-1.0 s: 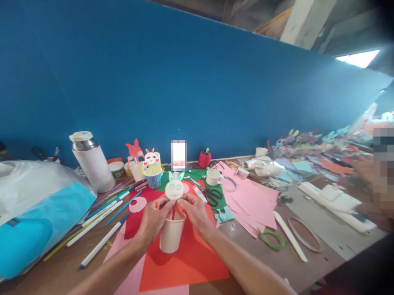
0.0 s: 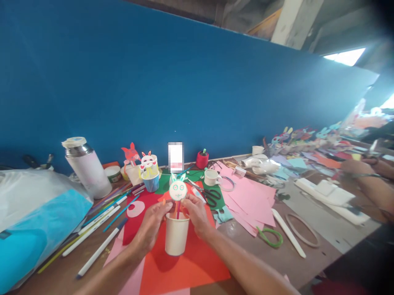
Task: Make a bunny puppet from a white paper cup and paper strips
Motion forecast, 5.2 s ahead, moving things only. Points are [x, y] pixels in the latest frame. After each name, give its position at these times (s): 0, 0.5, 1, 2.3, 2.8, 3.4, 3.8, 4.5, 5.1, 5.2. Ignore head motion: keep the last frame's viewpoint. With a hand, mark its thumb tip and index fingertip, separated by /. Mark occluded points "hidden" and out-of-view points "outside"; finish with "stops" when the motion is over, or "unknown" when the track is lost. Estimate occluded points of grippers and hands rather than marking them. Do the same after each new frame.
left hand: [172, 204]/[178, 203] [168, 202]/[168, 203] [171, 203]/[172, 200] [172, 204]/[174, 201] [171, 204]/[171, 204] [169, 205]/[170, 202] [171, 206]/[171, 197] [171, 207]/[173, 201] [171, 204]/[170, 209] [171, 204]/[168, 211]

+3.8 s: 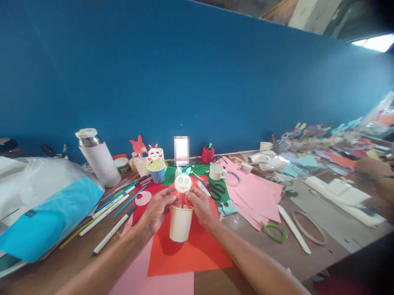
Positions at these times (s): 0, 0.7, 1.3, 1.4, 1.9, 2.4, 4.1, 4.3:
white paper cup with orange straws: [180, 224] [180, 224] [179, 225] [178, 226] [177, 226] [178, 224] [140, 231] hidden
paper bunny face with green ears: [183, 183] [182, 183] [180, 183] [179, 185] [178, 184] [179, 182] [173, 190] [173, 190]
left hand: [177, 197]/[177, 188] [177, 198]/[179, 192] [177, 194]/[176, 200] [177, 194]/[174, 202] [175, 193]/[175, 197] [175, 193]/[179, 196] [146, 202]/[147, 201] unknown

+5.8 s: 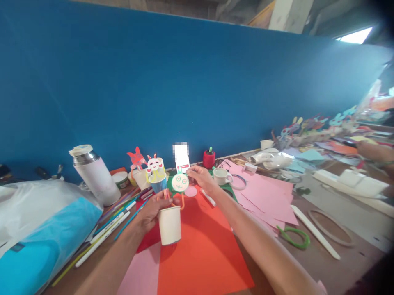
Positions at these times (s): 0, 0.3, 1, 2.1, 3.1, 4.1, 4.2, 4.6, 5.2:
white paper cup with orange straws: [170, 225] [168, 229] [164, 234] [164, 226] [168, 219] [164, 239] [166, 239] [170, 233] [170, 230]
paper bunny face with green ears: [180, 182] [181, 186] [179, 192] [169, 188] [167, 181] [178, 206] stops
left hand: [175, 200]/[171, 196] [175, 203]/[174, 197] [173, 199]/[167, 204] [169, 195]/[167, 198] [168, 191]/[165, 196] [176, 202]/[177, 206] [175, 202]/[177, 202] [175, 199]/[177, 198] [175, 201]/[173, 197]
right hand: [187, 171]/[188, 173] [186, 173]/[187, 175] [182, 177]/[183, 178] [180, 192]/[181, 193] [185, 187]/[189, 189] [186, 178]/[186, 180] [185, 179]/[185, 182] [180, 185]/[179, 187] [178, 189]/[177, 189]

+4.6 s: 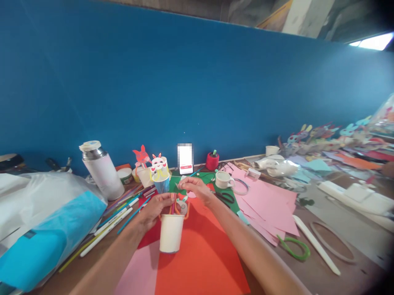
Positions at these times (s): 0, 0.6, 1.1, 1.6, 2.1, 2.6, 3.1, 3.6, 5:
white paper cup with orange straws: [171, 233] [171, 229] [171, 227] [168, 225] [171, 228] [170, 224] [173, 224] [174, 225] [164, 233]
left hand: [178, 199]/[179, 199] [177, 201]/[176, 197] [176, 198]/[176, 194] [174, 195]/[176, 194] [174, 197]/[177, 189] [174, 195]/[175, 191] [176, 197]/[177, 192] [177, 199]/[178, 192] [162, 204]/[163, 200]
right hand: [183, 186]/[182, 188] [181, 190]/[180, 190] [185, 186]/[184, 186] [189, 184]/[188, 183] [184, 189]/[183, 189] [187, 184]/[187, 183] [180, 189]/[179, 189] [179, 190]/[177, 191] [188, 187]/[183, 187]

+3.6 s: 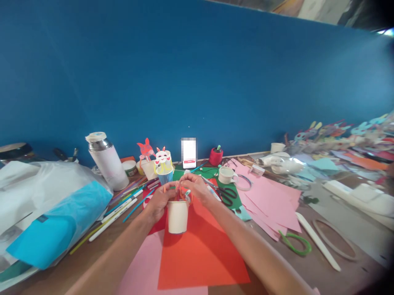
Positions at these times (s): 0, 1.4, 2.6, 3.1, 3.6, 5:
white paper cup with orange straws: [178, 216] [168, 223] [166, 218] [166, 213] [170, 213] [171, 214]
left hand: [181, 192]/[181, 185] [166, 196]/[167, 192] [164, 194]/[164, 189] [164, 190]/[165, 186] [169, 189]/[169, 186] [170, 190]/[169, 188]
right hand: [183, 183]/[181, 185] [191, 181]/[187, 181] [195, 179]/[190, 178] [195, 179]/[193, 184] [196, 179]/[192, 182] [191, 187]/[194, 188]

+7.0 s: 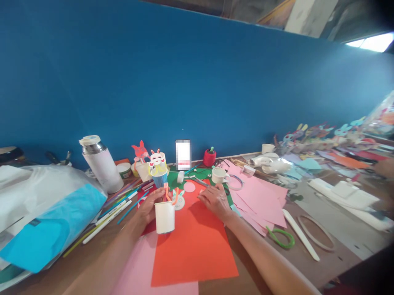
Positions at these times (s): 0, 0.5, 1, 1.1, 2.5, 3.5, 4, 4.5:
white paper cup with orange straws: [164, 217] [163, 220] [164, 219] [164, 219] [164, 222] [166, 221] [165, 230] [170, 239]
small white glue tube: hidden [203, 193] [202, 193] [202, 194] [203, 192] [207, 194] [206, 195] [194, 205]
left hand: [167, 192]/[167, 190] [169, 195]/[170, 195] [168, 193]/[169, 191] [168, 192]/[168, 192] [168, 194]/[169, 194] [172, 195]/[172, 197] [177, 202]/[177, 207] [185, 207]/[183, 207]
right hand: [200, 195]/[201, 197] [204, 192]/[205, 195] [202, 194]/[203, 197] [201, 196]/[201, 199] [204, 193]/[206, 197] [210, 188]/[209, 189] [206, 195]/[208, 195] [195, 208]/[192, 203]

